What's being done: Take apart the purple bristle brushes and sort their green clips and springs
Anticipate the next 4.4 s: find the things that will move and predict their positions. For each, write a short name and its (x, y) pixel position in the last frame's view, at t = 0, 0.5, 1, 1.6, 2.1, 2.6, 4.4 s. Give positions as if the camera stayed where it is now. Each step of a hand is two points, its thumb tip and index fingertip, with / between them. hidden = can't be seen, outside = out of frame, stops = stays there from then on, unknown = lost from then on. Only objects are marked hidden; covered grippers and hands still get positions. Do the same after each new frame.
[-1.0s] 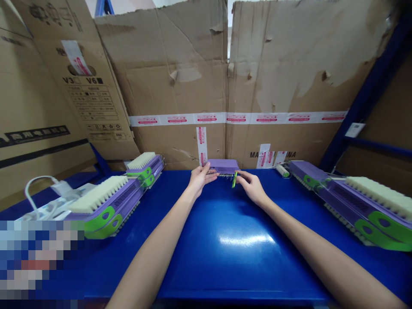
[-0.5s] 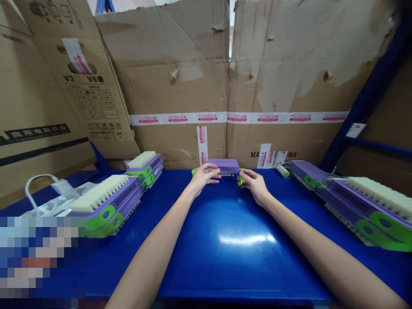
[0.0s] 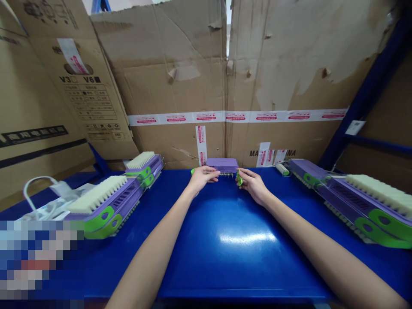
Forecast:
flat green clip piece: (239, 179) (239, 177) (239, 177) (239, 178) (240, 176) (250, 171) (279, 164)
left hand: (222, 172)/(217, 171) (222, 175)/(217, 168) (222, 173)/(217, 174) (217, 167)/(213, 180) stops
right hand: (238, 172)/(236, 169) (237, 174)/(236, 170) (239, 173)/(237, 171) (237, 177)/(236, 170) (239, 175)/(238, 167) (250, 165)/(249, 162) (276, 166)/(277, 163)

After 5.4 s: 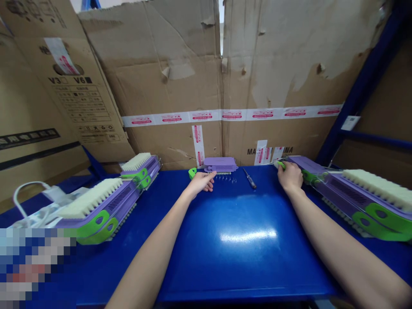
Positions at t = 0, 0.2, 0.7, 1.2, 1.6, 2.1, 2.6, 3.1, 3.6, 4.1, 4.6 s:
green U-shaped clip with holes: (192, 173) (192, 173) (192, 173) (192, 173) (192, 173) (197, 178) (202, 179) (203, 178) (207, 178) stops
bunch of small metal screws: (226, 179) (226, 179) (226, 179) (226, 179) (226, 179) (226, 179) (226, 179) (234, 181) (238, 181) (254, 177) (262, 174)
left hand: (218, 171)/(213, 182) (217, 171)/(213, 182) (217, 171)/(213, 182) (220, 174)/(214, 182) (219, 176)/(213, 181) (203, 180)/(195, 168) (209, 182)/(202, 176) (211, 185)/(201, 177) (216, 187)/(206, 181) stops
right hand: (281, 166)/(281, 163) (280, 167)/(281, 164) (279, 168)/(282, 160) (249, 170)/(247, 164) (233, 186)/(225, 174) (239, 185)/(228, 174) (236, 186)/(230, 181) (229, 180)/(230, 180) (233, 172)/(234, 179) (253, 157)/(247, 166) (264, 160)/(252, 164)

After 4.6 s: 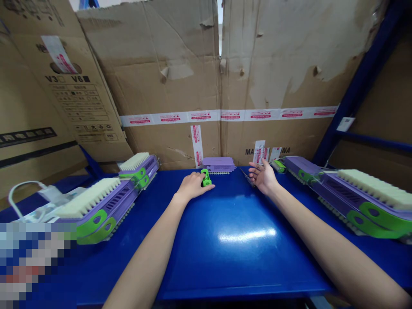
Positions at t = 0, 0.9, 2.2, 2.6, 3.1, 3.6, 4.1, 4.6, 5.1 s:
green U-shaped clip with holes: (206, 178) (205, 177) (205, 177) (206, 177) (205, 177) (205, 177) (208, 178) (219, 182) (234, 169)
bunch of small metal screws: (259, 173) hidden hidden hidden hidden hidden hidden (280, 177) (280, 177)
left hand: (214, 186)/(204, 181) (213, 185)/(204, 181) (213, 185)/(205, 181) (213, 185)/(205, 181) (213, 185)/(204, 180) (213, 185)/(204, 180) (216, 188)/(206, 182) (223, 192)/(217, 181) (228, 193)/(223, 167)

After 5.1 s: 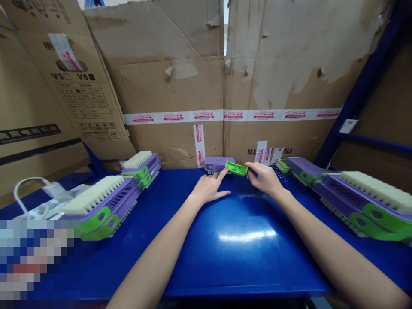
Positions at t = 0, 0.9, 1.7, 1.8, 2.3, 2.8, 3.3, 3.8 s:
green U-shaped clip with holes: (237, 169) (269, 167) stops
left hand: (230, 192)/(225, 167) (228, 191)/(224, 170) (228, 191)/(224, 172) (228, 191)/(225, 171) (226, 190)/(222, 178) (209, 181)/(205, 179) stops
right hand: (249, 170)/(243, 166) (274, 171)/(276, 171) (268, 171)/(268, 172) (269, 172)/(269, 172) (267, 171)/(266, 170) (254, 177)/(253, 178) (255, 176)/(253, 178) (254, 174)/(252, 175)

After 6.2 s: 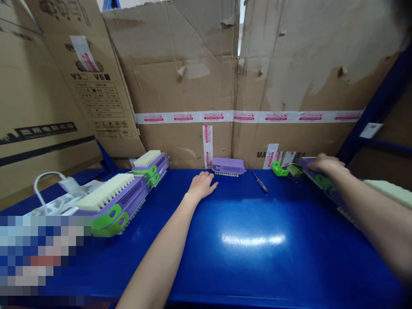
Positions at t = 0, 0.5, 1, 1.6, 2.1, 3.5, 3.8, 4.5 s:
purple bristle brush without clip: (229, 166) (229, 166) (229, 166) (227, 164) (235, 166) hidden hidden (315, 172)
purple bristle brush with green clip: (317, 162) (314, 156) (244, 190) (230, 188) stops
clear plastic brush cap: hidden (291, 146) (220, 187) (208, 180) stops
left hand: (216, 183)/(212, 180) (216, 182)/(212, 179) (209, 176)/(209, 171) (197, 173)/(196, 167) (200, 174)/(198, 167) stops

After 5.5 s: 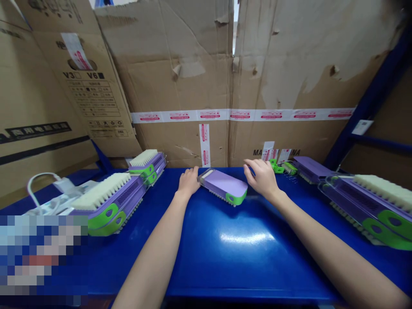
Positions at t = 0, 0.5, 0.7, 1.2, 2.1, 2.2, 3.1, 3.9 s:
purple bristle brush with green clip: (225, 186) (218, 186) (221, 181) (236, 171) (219, 172) (218, 173) (210, 175) (204, 174)
clear plastic brush cap: (204, 177) (214, 171) (219, 167) (225, 170) (236, 174) (236, 174) (231, 177) (247, 172)
left hand: (200, 176)/(198, 170) (201, 175)/(198, 170) (201, 175)/(198, 170) (205, 172)/(201, 168) (221, 178)/(213, 168) (222, 182)/(214, 167) (227, 191)/(223, 165) (220, 186)/(215, 164)
right hand: (245, 166)/(243, 163) (209, 208)/(208, 188) (214, 197)/(212, 183) (228, 179)/(230, 166) (230, 180)/(235, 163) (230, 181)/(234, 165) (231, 187)/(225, 163) (241, 173)/(246, 161)

